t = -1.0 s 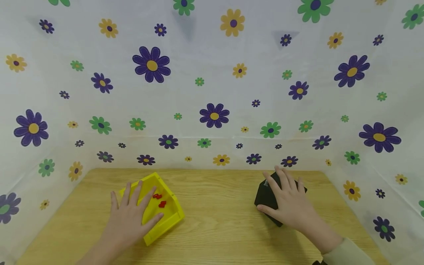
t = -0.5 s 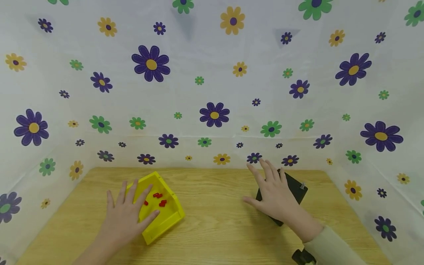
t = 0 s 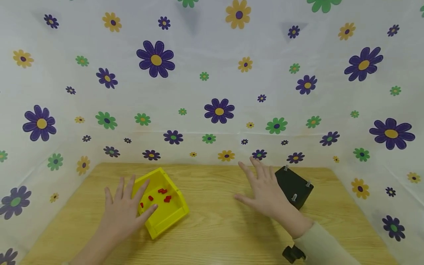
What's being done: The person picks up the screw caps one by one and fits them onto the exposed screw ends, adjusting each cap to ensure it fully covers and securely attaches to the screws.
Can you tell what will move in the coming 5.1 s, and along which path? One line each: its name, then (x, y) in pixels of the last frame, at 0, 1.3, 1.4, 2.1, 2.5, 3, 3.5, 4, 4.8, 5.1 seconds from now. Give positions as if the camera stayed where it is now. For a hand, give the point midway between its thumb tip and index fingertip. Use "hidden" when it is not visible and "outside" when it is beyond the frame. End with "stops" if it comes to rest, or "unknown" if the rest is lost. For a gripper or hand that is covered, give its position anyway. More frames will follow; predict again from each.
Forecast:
left hand: (151, 189) (136, 187) (135, 187) (133, 190) (133, 191) (134, 191) (134, 191) (136, 190) (139, 187) (141, 187)
right hand: (229, 175) (190, 182) (188, 182) (176, 183) (176, 186) (175, 187) (173, 188) (174, 189) (176, 192) (177, 194)

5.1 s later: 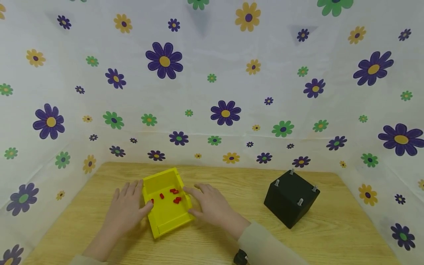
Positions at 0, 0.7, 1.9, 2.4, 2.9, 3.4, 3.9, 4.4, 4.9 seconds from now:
yellow plastic bin: (168, 202) (171, 203) (177, 201) (180, 201) (182, 201) (185, 200) stops
red screw cap: (162, 196) (167, 196) (177, 194) (181, 194) (185, 193) stops
left hand: (146, 187) (150, 185) (160, 179) (164, 178) (168, 178) stops
right hand: (181, 195) (184, 198) (188, 201) (191, 202) (194, 203) (195, 203) stops

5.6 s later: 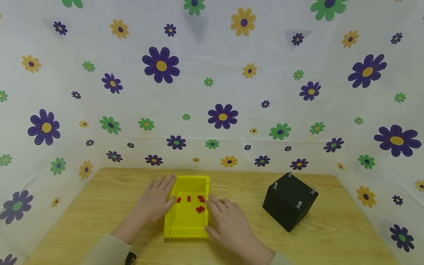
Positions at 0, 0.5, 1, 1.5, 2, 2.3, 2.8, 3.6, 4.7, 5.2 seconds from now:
left hand: (172, 183) (173, 182) (177, 182) (186, 184) (195, 184) (203, 182) (215, 180) (234, 182) (255, 187) (260, 190)
right hand: (200, 209) (200, 209) (208, 205) (219, 197) (230, 190) (236, 186) (251, 178) (273, 178) (300, 182) (303, 186)

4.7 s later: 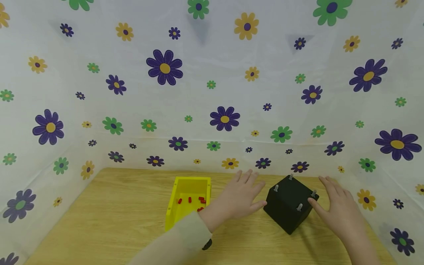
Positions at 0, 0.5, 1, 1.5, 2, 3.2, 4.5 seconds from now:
black cube with four screws: (291, 204) (291, 204) (291, 204) (291, 204) (289, 204) (284, 204) (274, 205)
left hand: (256, 188) (261, 192) (264, 192) unknown
right hand: (301, 184) (304, 188) (300, 191) (299, 192) (297, 193) (291, 191) (278, 190)

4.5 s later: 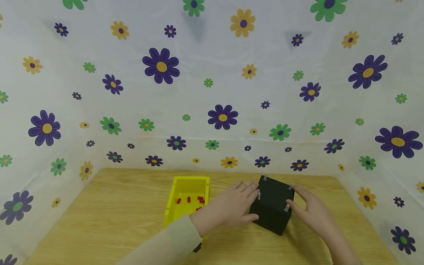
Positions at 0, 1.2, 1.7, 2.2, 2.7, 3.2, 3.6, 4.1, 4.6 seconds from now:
black cube with four screws: (272, 205) (260, 206) (254, 206) (250, 206) (246, 206) (243, 207) stops
left hand: (249, 199) (240, 195) (235, 197) (230, 198) (225, 201) (221, 201) (220, 202) (217, 203) (212, 202)
right hand: (277, 189) (264, 187) (259, 187) (254, 186) (250, 186) (246, 186) stops

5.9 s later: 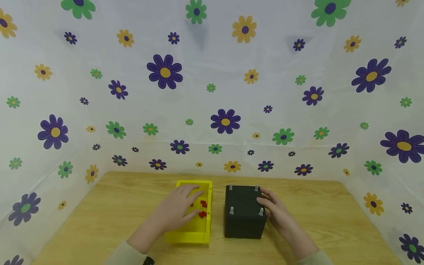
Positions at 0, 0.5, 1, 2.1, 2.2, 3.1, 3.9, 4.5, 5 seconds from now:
left hand: (197, 196) (193, 198) (194, 197) (191, 197) (191, 198) (187, 197) (185, 199) (188, 200) (193, 197)

